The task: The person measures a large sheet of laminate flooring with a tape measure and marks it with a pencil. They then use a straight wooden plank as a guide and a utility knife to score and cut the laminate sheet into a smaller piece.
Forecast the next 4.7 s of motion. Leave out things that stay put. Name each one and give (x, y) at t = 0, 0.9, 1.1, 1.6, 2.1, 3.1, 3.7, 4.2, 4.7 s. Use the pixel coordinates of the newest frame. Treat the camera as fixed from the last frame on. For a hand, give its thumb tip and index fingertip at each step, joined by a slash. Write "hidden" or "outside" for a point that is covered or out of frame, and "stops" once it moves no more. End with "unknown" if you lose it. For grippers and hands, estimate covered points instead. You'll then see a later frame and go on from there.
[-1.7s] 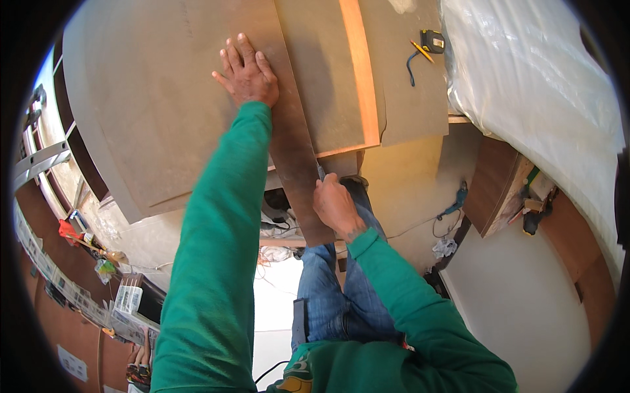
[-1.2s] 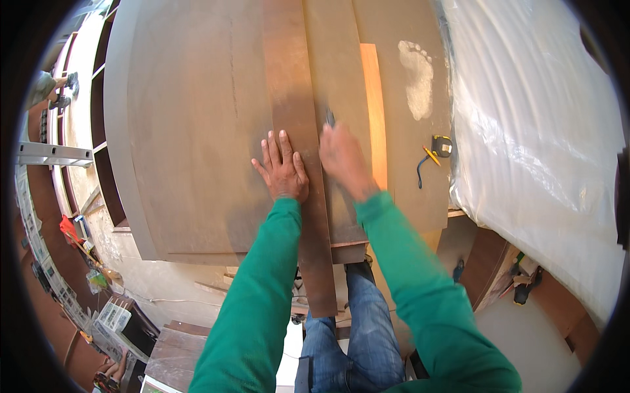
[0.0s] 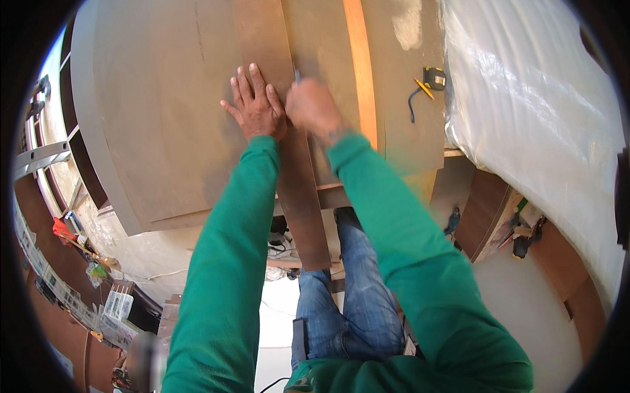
utility knife: (297, 77) (335, 205) (383, 139) (374, 141) (323, 40) outside (290, 46) (327, 199) (357, 115)
long dark brown wooden plank: (274, 79) (267, 70) (267, 69) (268, 67) (268, 65) (267, 67) (270, 74) (268, 72) (265, 70)
right hand: (288, 100)/(295, 106) (336, 214)/(347, 217) (369, 140)/(378, 147) (356, 152)/(365, 150) (316, 49)/(319, 62) outside/(279, 15) (280, 74)/(285, 81) (328, 209)/(338, 210) (347, 120)/(361, 120)

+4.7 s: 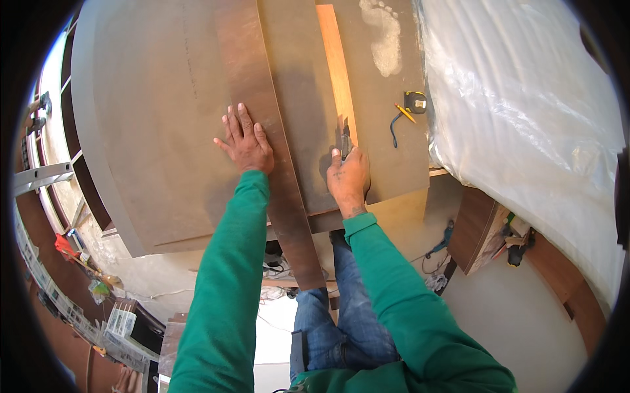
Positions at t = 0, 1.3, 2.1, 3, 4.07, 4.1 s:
utility knife: (345, 143) (360, 127) (315, 48) (270, 25) (274, 33) (273, 34)
right hand: (336, 149)/(350, 148) (344, 136)/(346, 132) (309, 56)/(314, 67) (264, 31)/(274, 47) (271, 38)/(281, 54) (269, 38)/(279, 55)

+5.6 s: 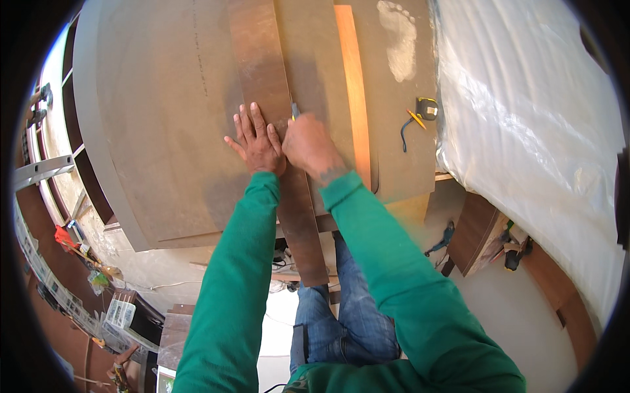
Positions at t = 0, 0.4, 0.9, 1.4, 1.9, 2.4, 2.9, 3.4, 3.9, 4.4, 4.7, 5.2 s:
utility knife: (294, 112) (315, 186) (346, 150) (362, 146) (368, 139) (372, 160) (375, 155) (416, 165) (421, 163) stops
right hand: (286, 126)/(298, 130) (305, 201)/(316, 197) (345, 160)/(357, 143) (349, 156)/(361, 152) (355, 157)/(361, 158) (353, 166)/(363, 170) (349, 162)/(361, 165) (399, 163)/(414, 156) (380, 189)/(372, 193) (375, 191)/(359, 199) (366, 199)/(344, 211) (333, 217)/(329, 226)

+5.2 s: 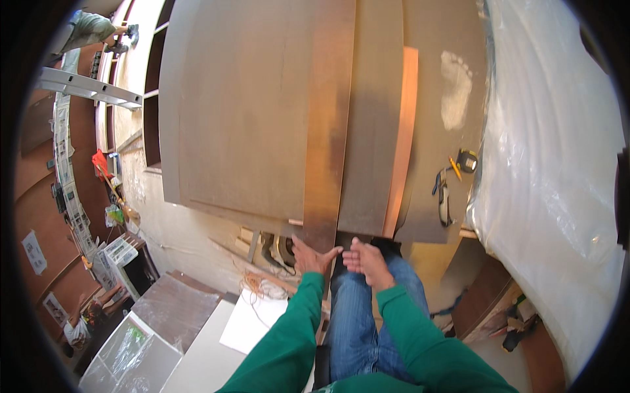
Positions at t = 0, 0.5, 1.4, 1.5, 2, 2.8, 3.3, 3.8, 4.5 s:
long dark brown wooden plank: (329, 118) (338, 105) (458, 118) (457, 118) (456, 119) (454, 109) stops
large grey-brown laminate sheet: (283, 90) (283, 90) (283, 90) (283, 90) (283, 90) (302, 71) (299, 64) (303, 65) (295, 62)
short orange wood strip: (406, 140) (406, 140) (406, 140) (406, 140) (406, 140) (406, 140) (406, 140) (406, 140) (404, 104)
left hand: (339, 250)/(293, 234) (337, 275)/(305, 257) (310, 223)/(316, 229) (299, 225)/(314, 232) (334, 215)/(335, 222) (330, 227)/(333, 224) (333, 224)/(336, 222) (322, 227)/(328, 223) (263, 255)/(281, 240)
right hand: (355, 238)/(350, 247) (328, 218)/(327, 225) (468, 121)/(464, 133) (461, 122)/(463, 132) (462, 133)/(469, 135) (361, 236)/(350, 232) (378, 237)/(358, 227) (392, 242)/(355, 228) (380, 185)/(350, 185)

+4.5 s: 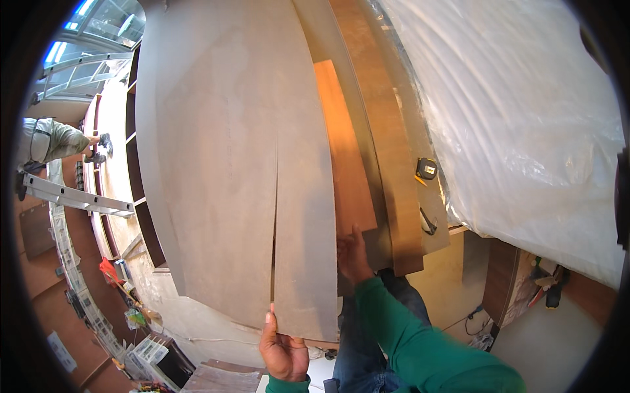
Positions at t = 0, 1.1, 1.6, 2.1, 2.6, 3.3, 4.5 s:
long dark brown wooden plank: (390, 138) (390, 138) (390, 138) (390, 138) (383, 112) (385, 114) (279, 161)
large grey-brown laminate sheet: (239, 152) (242, 160) (247, 161) (253, 153) (245, 147) stops
short orange wood strip: (345, 147) (338, 122) (334, 103) (331, 81) stops
left hand: (265, 317)/(276, 302) (278, 319)/(288, 307) (287, 318)/(303, 307) (312, 302)/(317, 295) (336, 301)/(341, 301) (329, 282)/(328, 281) (320, 294)/(313, 296)
right hand: (355, 226)/(333, 236) (345, 175)/(359, 147) (345, 174)/(349, 148) (349, 151)/(349, 129) (382, 193)/(419, 164) (380, 194)/(424, 163) (296, 210)/(314, 221)

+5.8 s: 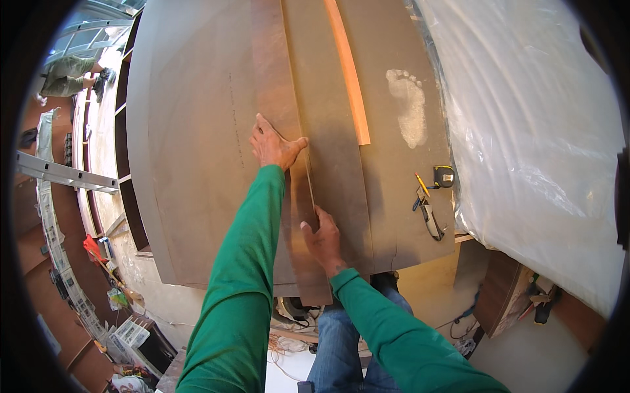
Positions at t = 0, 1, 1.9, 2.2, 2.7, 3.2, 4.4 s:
long dark brown wooden plank: (281, 118) (280, 112) (281, 108) (282, 108) (282, 118) (287, 133) (290, 130)
left hand: (305, 142)/(257, 116) (300, 127)/(263, 123) (301, 129)/(263, 123) (303, 127)/(265, 124) (302, 144)/(253, 118) (291, 145)/(260, 121) (288, 148)/(261, 120)
right hand: (306, 222)/(317, 206) (294, 280)/(331, 253) (294, 278)/(330, 253) (295, 277)/(330, 253) (293, 281)/(330, 255) (297, 278)/(331, 255) (299, 278)/(332, 254)

